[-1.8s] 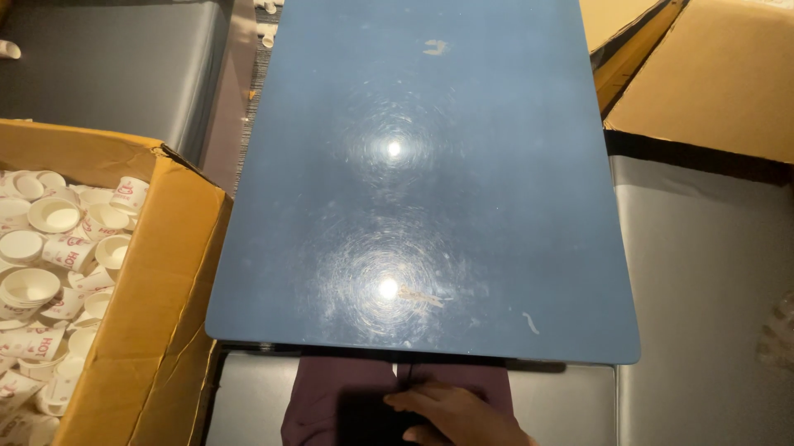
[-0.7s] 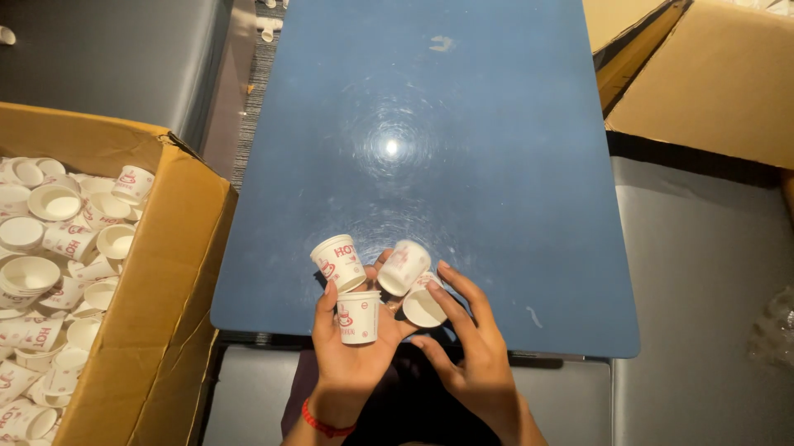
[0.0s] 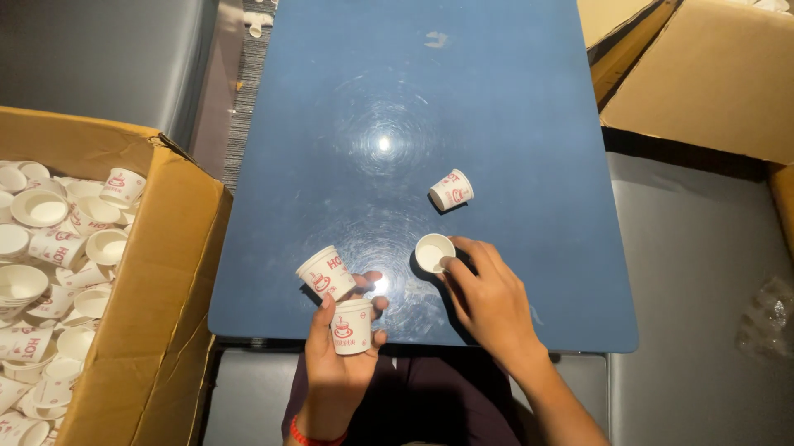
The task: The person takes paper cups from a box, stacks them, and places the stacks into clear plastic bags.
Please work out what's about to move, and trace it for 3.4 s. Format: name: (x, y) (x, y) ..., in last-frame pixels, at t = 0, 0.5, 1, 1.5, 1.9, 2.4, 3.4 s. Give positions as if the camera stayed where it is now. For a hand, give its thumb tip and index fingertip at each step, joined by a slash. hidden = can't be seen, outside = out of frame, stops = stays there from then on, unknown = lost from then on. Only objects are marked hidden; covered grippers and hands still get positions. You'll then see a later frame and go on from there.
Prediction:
white paper cup with red print: (452, 190) (449, 194) (450, 231) (435, 243) (435, 243) (447, 249) hidden
white paper cup with red print: (352, 326) (374, 313) (354, 319) (415, 339) (469, 262) (462, 240) (465, 288)
white paper cup with red print: (325, 274) (362, 356) (347, 360) (385, 366) (379, 361) (380, 358) (395, 365)
left hand: (322, 299)/(354, 281) (396, 345)/(397, 318) (378, 345)/(374, 328) (417, 363)/(408, 323) (412, 359)/(398, 315) (411, 354)/(399, 319) (433, 370)/(404, 312)
right hand: (446, 276)/(450, 263) (464, 230)/(455, 212) (471, 257)/(452, 240) (435, 343)/(431, 320) (473, 294)/(471, 282) (460, 264)/(458, 253) (481, 304)/(483, 300)

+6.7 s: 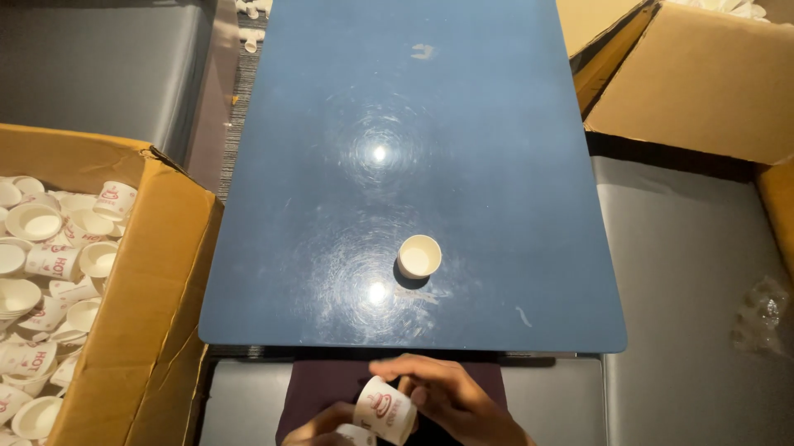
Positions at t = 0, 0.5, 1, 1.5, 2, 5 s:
white paper cup with red print: (385, 410) (430, 349) (455, 249) (428, 254) hidden hidden
white paper cup with red print: hidden (370, 393) (376, 376) (375, 370) (442, 247) hidden
white paper cup with red print: hidden hidden (359, 402) (363, 399) (364, 384) hidden
left hand: outside/(365, 445) (390, 402)/(385, 372) (388, 387)/(384, 345) (396, 388)/(380, 330) (362, 367)/(366, 335) unknown
right hand: (413, 380)/(383, 365) (455, 358)/(444, 353) (468, 277)/(453, 260) (400, 383)/(387, 364) (460, 272)/(450, 252) (499, 304)/(508, 275)

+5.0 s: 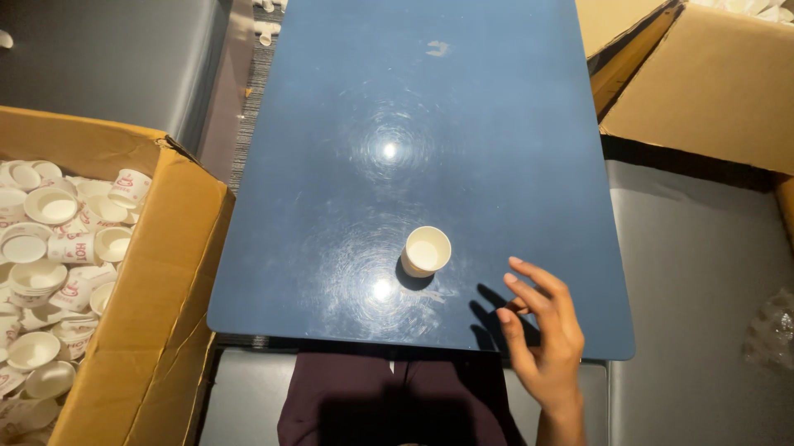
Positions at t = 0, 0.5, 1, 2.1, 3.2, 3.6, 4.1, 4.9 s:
bunch of paper cups: hidden (292, 387) (351, 356) (414, 393) (357, 347) (358, 360) (330, 336) (321, 329)
short stack of nested paper cups: hidden (366, 379) (398, 370) (450, 330) (459, 283) (414, 305) (435, 241) (427, 249)
nested paper cups with red print: hidden (338, 327) (386, 301) (406, 321) (379, 289) (375, 304) (369, 277) (355, 269)
right hand: (500, 305)/(509, 277) (357, 399)/(374, 310) (376, 377)/(404, 336) (473, 347)/(459, 337) (476, 300)/(479, 294) (421, 325)/(429, 319) (436, 262)/(435, 247) (403, 394)/(398, 377)

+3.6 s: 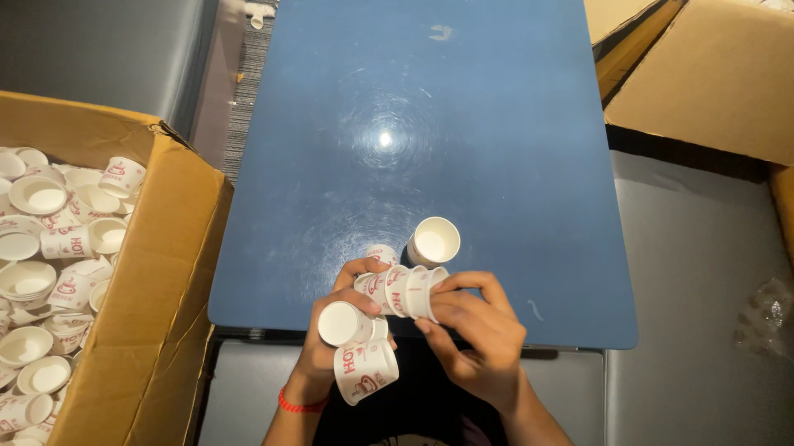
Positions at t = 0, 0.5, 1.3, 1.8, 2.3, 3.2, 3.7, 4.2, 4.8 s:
bunch of paper cups: (357, 348) (328, 323) (319, 317) (324, 319) (326, 317) (328, 316) (336, 334) (350, 328) (362, 321)
short stack of nested paper cups: (416, 292) (436, 227) (428, 235) (428, 235) (428, 235) (428, 235) hidden hidden hidden
nested paper cups with red print: (373, 291) (367, 264) (352, 256) (360, 259) (358, 256) (360, 257) (371, 271) (474, 237) (430, 237)
white paper cup with red print: hidden hidden hidden hidden (491, 308) (446, 219) (431, 232) hidden hidden
left hand: (387, 350)/(378, 317) (336, 303)/(344, 283) (329, 301)/(332, 274) (326, 300)/(337, 278) (333, 299)/(339, 275) (331, 303)/(338, 271) (335, 323)/(350, 291) (363, 324)/(370, 290) (375, 324)/(376, 289)
right hand: (422, 313)/(431, 306) (437, 249)/(436, 233) (399, 380)/(393, 364) (406, 335)/(401, 324) (501, 326)/(492, 296) (456, 247)/(437, 222) (431, 281)/(427, 258) (476, 259)/(479, 248) (404, 351)/(393, 344)

